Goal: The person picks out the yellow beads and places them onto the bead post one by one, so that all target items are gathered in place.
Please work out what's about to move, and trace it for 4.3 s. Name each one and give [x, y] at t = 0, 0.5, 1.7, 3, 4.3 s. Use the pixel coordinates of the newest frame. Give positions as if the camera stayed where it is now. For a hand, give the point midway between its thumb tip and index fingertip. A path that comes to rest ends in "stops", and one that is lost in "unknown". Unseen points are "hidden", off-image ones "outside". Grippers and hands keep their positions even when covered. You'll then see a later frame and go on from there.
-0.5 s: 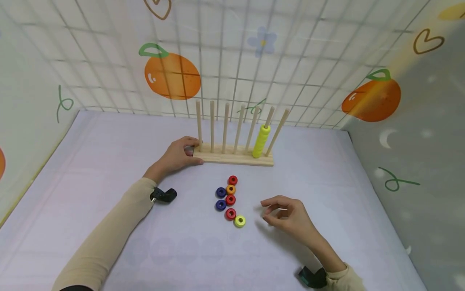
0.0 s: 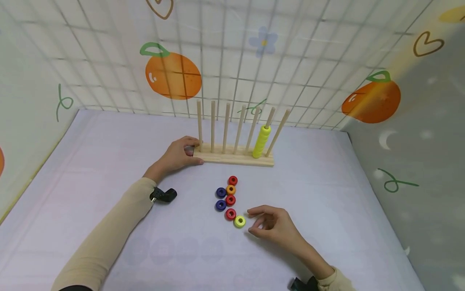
yellow bead: [240, 221] [240, 222] [245, 220] [268, 190] [284, 154]
right hand: [247, 221] [238, 222] [241, 219] [264, 189] [281, 154]

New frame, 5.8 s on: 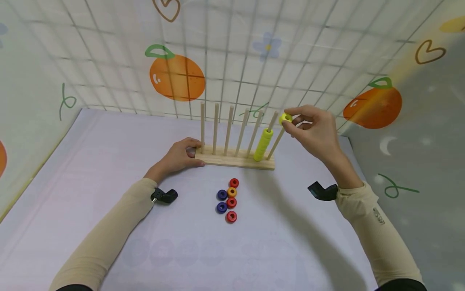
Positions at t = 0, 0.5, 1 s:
yellow bead: [286, 119] [281, 111] [274, 119]
right hand: [282, 119] [277, 110] [274, 110]

